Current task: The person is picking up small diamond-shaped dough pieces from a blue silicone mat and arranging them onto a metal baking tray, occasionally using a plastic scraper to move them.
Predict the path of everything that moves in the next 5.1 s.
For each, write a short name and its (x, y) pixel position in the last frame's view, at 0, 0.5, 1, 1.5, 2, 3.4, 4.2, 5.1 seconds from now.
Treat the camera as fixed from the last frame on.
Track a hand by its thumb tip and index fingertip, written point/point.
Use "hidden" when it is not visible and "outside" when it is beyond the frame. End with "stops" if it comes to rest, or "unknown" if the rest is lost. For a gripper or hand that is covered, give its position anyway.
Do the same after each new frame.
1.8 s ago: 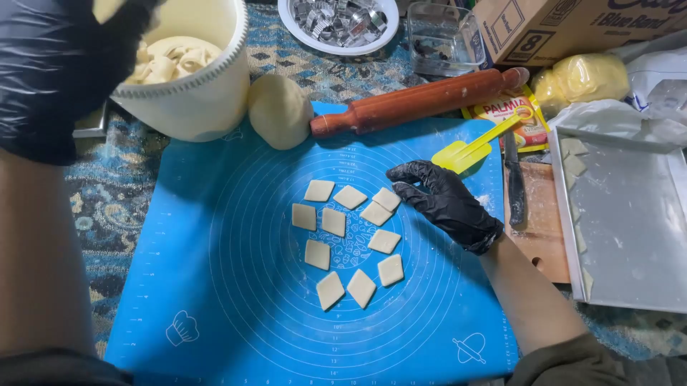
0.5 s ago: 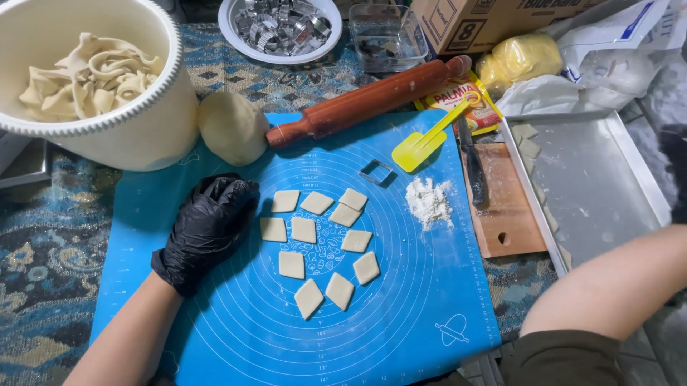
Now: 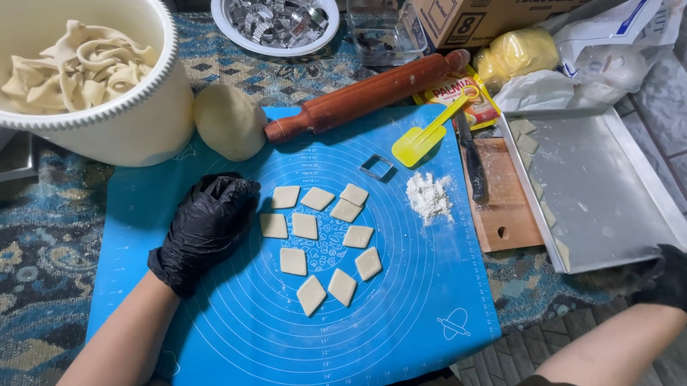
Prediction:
metal baking tray: (593, 188) (578, 176) (364, 109) (349, 100) (352, 97) (342, 106) stops
yellow plastic spatula: (432, 133) (432, 133) (432, 133) (432, 133) (432, 133) (444, 148) (384, 279) (385, 246)
diamond-shaped dough piece: (368, 264) (368, 264) (368, 264) (368, 264) (368, 264) (368, 264) (368, 264) (379, 242)
left hand: (257, 207)/(261, 181) (244, 189)/(251, 178) (294, 198)/(287, 174) (289, 170)/(280, 156) (282, 161)/(270, 151) (216, 151)/(215, 145) (147, 149)/(161, 181) (160, 154)/(165, 162)
right hand: (632, 233)/(645, 234) (657, 187)/(668, 162) (428, 149)/(466, 146) (455, 160)/(479, 133) (456, 158)/(474, 143) (488, 130)/(460, 108) (453, 255)/(417, 250) (476, 238)/(460, 223)

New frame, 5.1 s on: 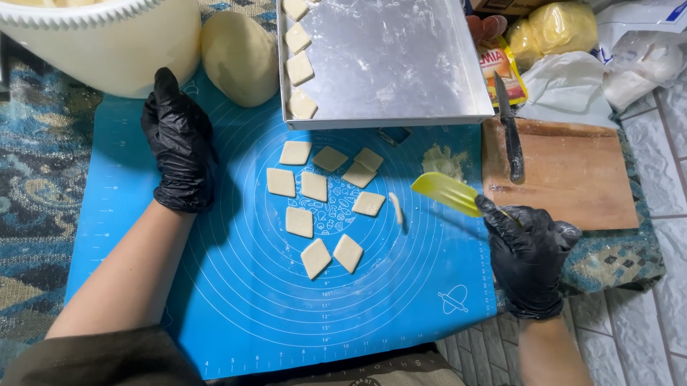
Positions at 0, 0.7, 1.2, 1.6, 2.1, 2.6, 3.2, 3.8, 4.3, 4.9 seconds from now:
yellow plastic spatula: (467, 200) (483, 200) (446, 212) (438, 226) (465, 230) (464, 232) (495, 196) (490, 199) (481, 184) (491, 197)
diamond-shaped dough piece: (396, 209) (389, 216) (389, 216) (396, 231) (415, 222) (415, 223) (439, 192) stops
right hand: (497, 214)/(484, 197) (500, 224)/(508, 203) (473, 226)/(472, 207) (457, 239)/(450, 216) (485, 244)/(480, 220) (490, 240)/(484, 219) (507, 215)/(522, 197) (514, 219)/(525, 205) (498, 203)/(505, 189) (506, 217)/(518, 198)

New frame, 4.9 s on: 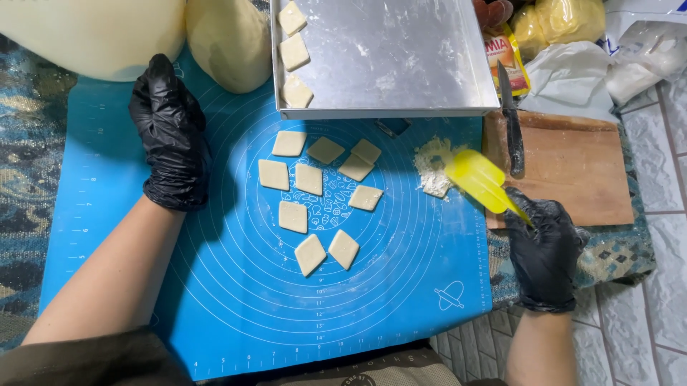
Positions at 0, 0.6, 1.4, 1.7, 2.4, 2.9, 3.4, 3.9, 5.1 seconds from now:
yellow plastic spatula: (491, 191) (500, 136) stops
diamond-shaped dough piece: (436, 186) (436, 186) (436, 186) (436, 186) (436, 186) (443, 181) (451, 178) (419, 178) (391, 177)
left hand: (158, 69)/(161, 74) (182, 64)/(191, 81) (291, 107)/(278, 118) (307, 110)/(296, 116) (264, 136)/(242, 137) (216, 112)/(204, 142) (218, 117)/(220, 140) (226, 120)/(222, 149) (251, 126)/(213, 153)
right hand: (505, 212)/(518, 192) (437, 174)/(447, 162) (450, 157)/(456, 159) (453, 163)/(459, 159) (467, 209)/(437, 181) (430, 189)/(453, 164) (439, 183)/(454, 170) (435, 187)/(430, 174) (408, 180)/(400, 158)

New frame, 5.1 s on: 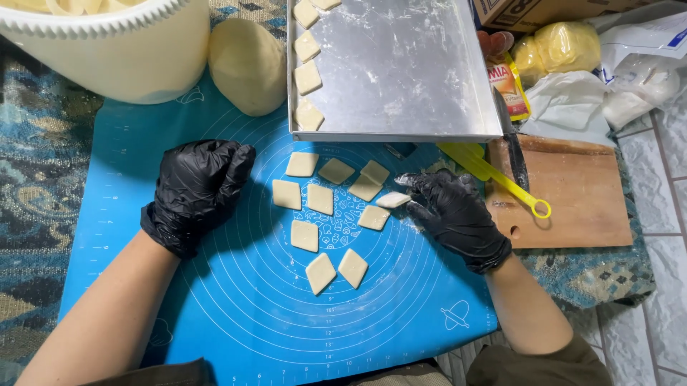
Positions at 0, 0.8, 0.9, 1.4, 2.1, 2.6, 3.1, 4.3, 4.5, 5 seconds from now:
diamond-shaped dough piece: (393, 199) (393, 199) (399, 201) (367, 220) (349, 223) (409, 133) (400, 170) (367, 149) stops
left hand: (261, 152)/(224, 177) (264, 164)/(251, 157) (263, 166)/(247, 168) (257, 164)/(237, 180) (265, 162)/(235, 176) (259, 155)/(238, 182) (262, 162)/(238, 182) (267, 166)/(242, 182) (265, 165)/(240, 185) (266, 166)/(245, 180)
right hand: (409, 203)/(402, 182) (379, 216)/(387, 177) (384, 220)/(393, 186) (378, 225)/(373, 201) (346, 228)/(345, 192) (406, 146)/(409, 123) (401, 179)/(408, 162) (393, 162)/(404, 152) (428, 186)/(438, 161) (423, 180)/(431, 173)

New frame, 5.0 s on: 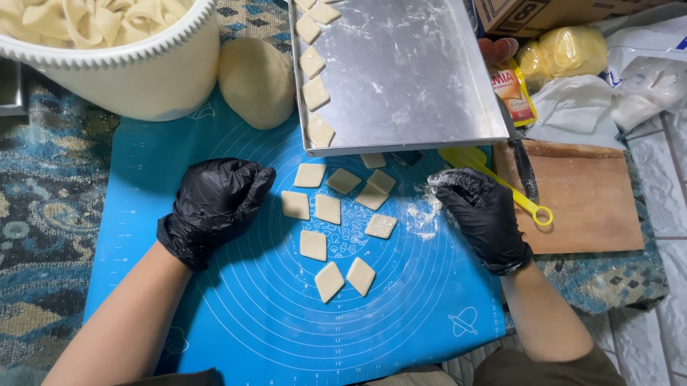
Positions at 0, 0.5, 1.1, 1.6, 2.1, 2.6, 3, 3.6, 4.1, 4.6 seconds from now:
right hand: (429, 189)/(437, 181) (326, 220)/(321, 207) (319, 238)/(306, 183) (298, 191)/(291, 153) (312, 183)/(328, 165) (296, 169)/(305, 159) (285, 173)/(290, 163) (287, 205)/(282, 172) (275, 214)/(290, 166) (274, 215)/(292, 165)

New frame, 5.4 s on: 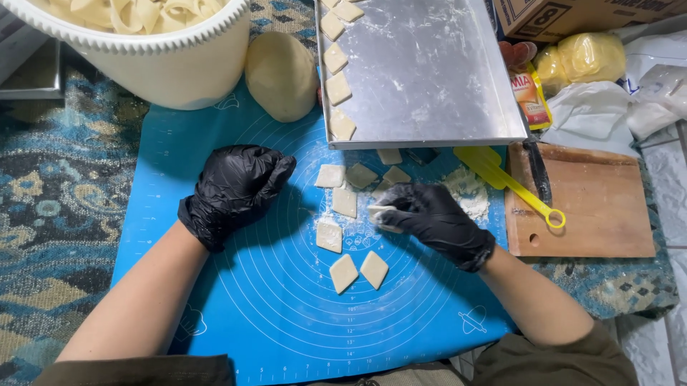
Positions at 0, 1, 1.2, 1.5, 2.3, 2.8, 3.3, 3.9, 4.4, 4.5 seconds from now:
diamond-shaped dough piece: (382, 212) (447, 194) (426, 179) stops
diamond-shaped dough piece: (400, 219) (400, 219) (400, 219) (394, 222) (447, 196) (445, 199) (410, 212) stops
left hand: (292, 164)/(270, 184) (292, 166)/(264, 185) (291, 165)/(264, 182) (294, 167)/(268, 185) (289, 166)/(265, 187) (289, 166)/(266, 184) (292, 167)/(266, 185) (292, 172)/(274, 178) (358, 288)/(342, 261) (356, 304)/(352, 261)
right hand: (372, 215)/(372, 201) (439, 193)/(444, 179) (417, 209)/(423, 191) (391, 233)/(400, 208) (450, 197)/(455, 185) (439, 206)/(445, 193) (369, 290)/(363, 243) (362, 263)/(373, 256) (361, 277)/(363, 255) (374, 280)/(368, 254)

